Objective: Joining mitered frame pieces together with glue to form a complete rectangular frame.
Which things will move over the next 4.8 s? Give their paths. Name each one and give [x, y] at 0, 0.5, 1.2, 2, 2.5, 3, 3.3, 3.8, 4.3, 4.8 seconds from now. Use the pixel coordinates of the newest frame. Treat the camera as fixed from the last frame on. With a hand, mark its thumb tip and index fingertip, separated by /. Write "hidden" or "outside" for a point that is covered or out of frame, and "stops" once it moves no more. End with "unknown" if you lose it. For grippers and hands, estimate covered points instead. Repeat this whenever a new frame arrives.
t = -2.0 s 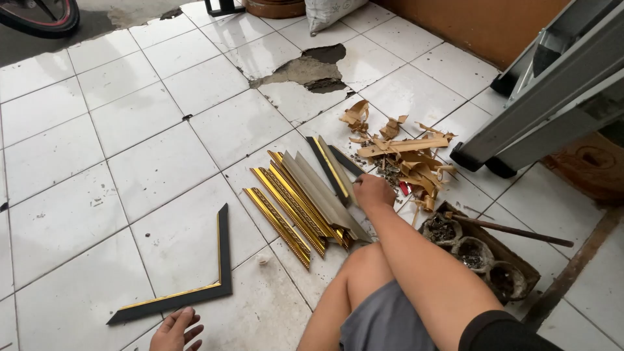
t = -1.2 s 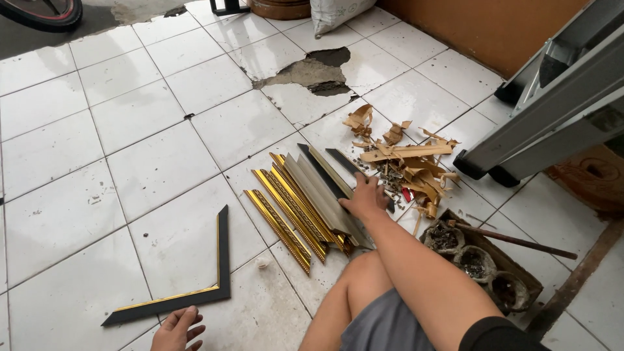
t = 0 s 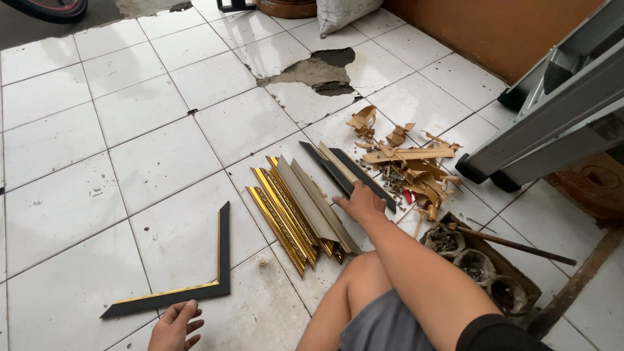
long black and gold frame piece: [327, 169] [299, 166] [152, 295] [159, 332] [137, 345] [148, 339] [154, 339] stops
short black and gold frame piece: [338, 170] [311, 163] [231, 266] [199, 308] [181, 295] [213, 271] stops
left hand: [190, 300]/[196, 309] [185, 294]/[195, 295] [159, 310]/[148, 309] [154, 336]/outside [181, 308]/[196, 299] [203, 336]/[202, 312] [215, 333]/[209, 313] [217, 329]/[211, 317] [213, 329]/[210, 315] [213, 326]/[208, 313]
right hand: [335, 199]/[356, 191] [316, 191]/[328, 180] [215, 286]/[224, 279] [228, 311]/[216, 295] [219, 304]/[209, 280] [221, 305]/[234, 300] [225, 305]/[240, 291] [225, 304]/[240, 304] [220, 305]/[230, 305] [218, 305]/[229, 304]

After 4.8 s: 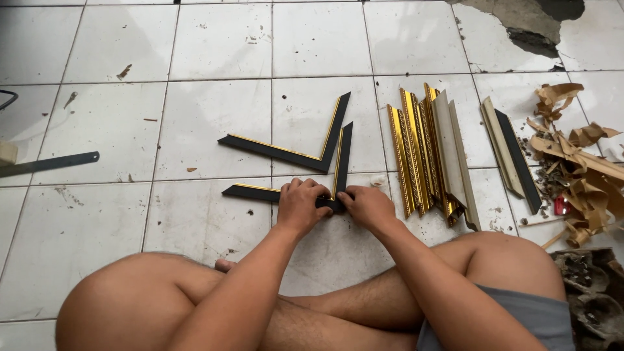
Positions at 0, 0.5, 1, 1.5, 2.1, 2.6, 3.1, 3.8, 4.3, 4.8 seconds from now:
small white glue bottle: [376, 181] [376, 181] [376, 181] [376, 181] [374, 188] [355, 217] stops
left hand: [326, 211]/[326, 198] [327, 212]/[331, 193] [328, 213]/[339, 205] stops
right hand: [341, 195]/[346, 201] [340, 199]/[343, 207] [348, 216]/[342, 218] [400, 217]/[394, 217] [369, 193]/[374, 187] [352, 227]/[363, 218] stops

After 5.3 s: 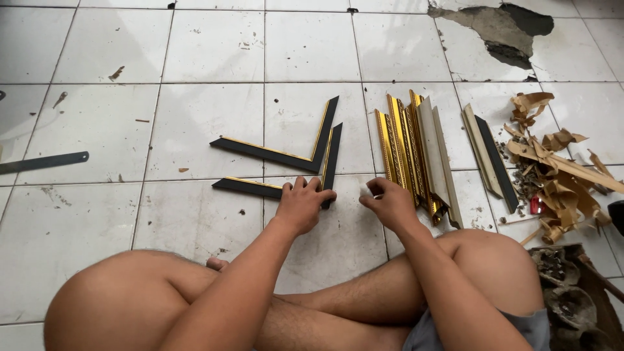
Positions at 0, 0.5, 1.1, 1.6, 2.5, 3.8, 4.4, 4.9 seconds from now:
left hand: [318, 206]/[330, 198] [317, 205]/[329, 197] [317, 206]/[329, 199] [314, 206]/[327, 198] [314, 211]/[308, 186] [313, 209]/[311, 196] stops
right hand: [364, 203]/[368, 190] [367, 194]/[372, 175] [346, 222]/[331, 208] [344, 215]/[351, 226] [347, 207]/[349, 215] [333, 200]/[335, 202] stops

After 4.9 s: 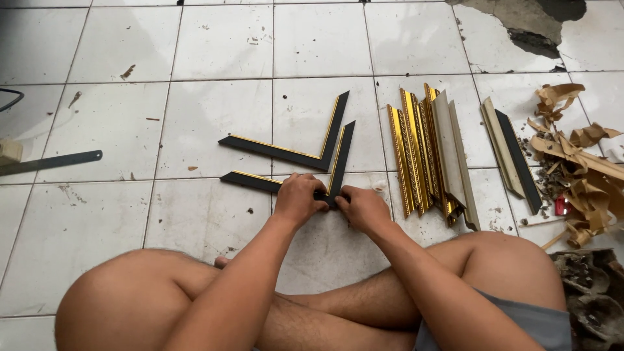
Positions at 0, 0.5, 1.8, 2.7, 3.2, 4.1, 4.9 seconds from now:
small white glue bottle: [377, 185] [377, 185] [377, 185] [377, 185] [381, 189] [354, 213] [354, 213]
left hand: [324, 207]/[323, 196] [325, 208]/[324, 196] [323, 210]/[323, 199] [329, 207]/[338, 199] stops
right hand: [338, 199]/[342, 203] [338, 197]/[341, 203] [337, 199]/[341, 206] [356, 229]/[348, 227] [378, 193]/[383, 182] [357, 224]/[359, 215] [356, 221]/[358, 214]

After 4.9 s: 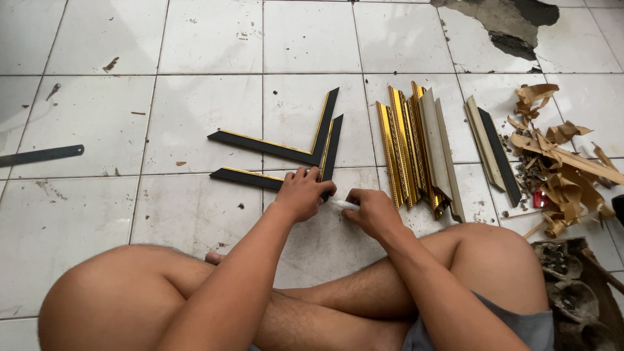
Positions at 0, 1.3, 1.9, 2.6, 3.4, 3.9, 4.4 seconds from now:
small white glue bottle: [345, 205] [346, 203] [346, 204] [346, 203] [373, 178] stops
right hand: [347, 213]/[349, 206] [346, 211]/[348, 206] [346, 211]/[349, 206] [345, 211]/[347, 205] [368, 186]/[367, 175] [342, 214]/[335, 204] [341, 210]/[342, 197]

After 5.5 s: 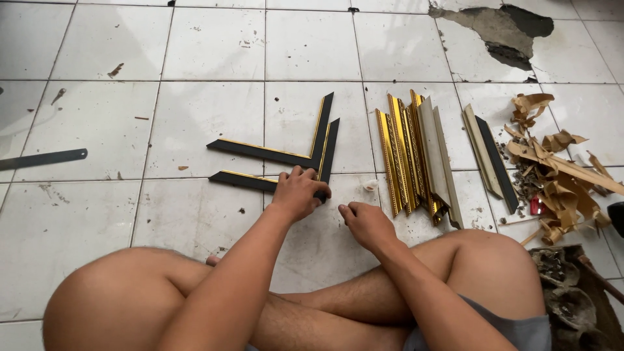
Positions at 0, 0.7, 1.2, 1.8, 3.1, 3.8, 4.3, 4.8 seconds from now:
long black and gold frame piece: [265, 185] [269, 190] [266, 190] [265, 196] [307, 106] [308, 116] [317, 110] [327, 112]
short black and gold frame piece: [329, 159] [334, 161] [333, 163] [334, 167] [389, 191] [372, 219] [333, 247] [347, 246]
small white glue bottle: [370, 186] [370, 186] [370, 186] [370, 186] [370, 186] [370, 186] [359, 191] [354, 195]
left hand: [318, 203]/[323, 197] [328, 206]/[331, 206] [321, 209]/[315, 187] [319, 210]/[313, 197] [328, 193]/[316, 135] [328, 194]/[328, 171] [328, 194]/[329, 176] [320, 185]/[329, 175]
right hand: [345, 208]/[347, 225] [347, 211]/[351, 222] [351, 196]/[347, 220] [339, 190]/[337, 195] [332, 190]/[341, 190] [377, 197]/[382, 173] [352, 200]/[361, 201] [350, 205]/[344, 196]

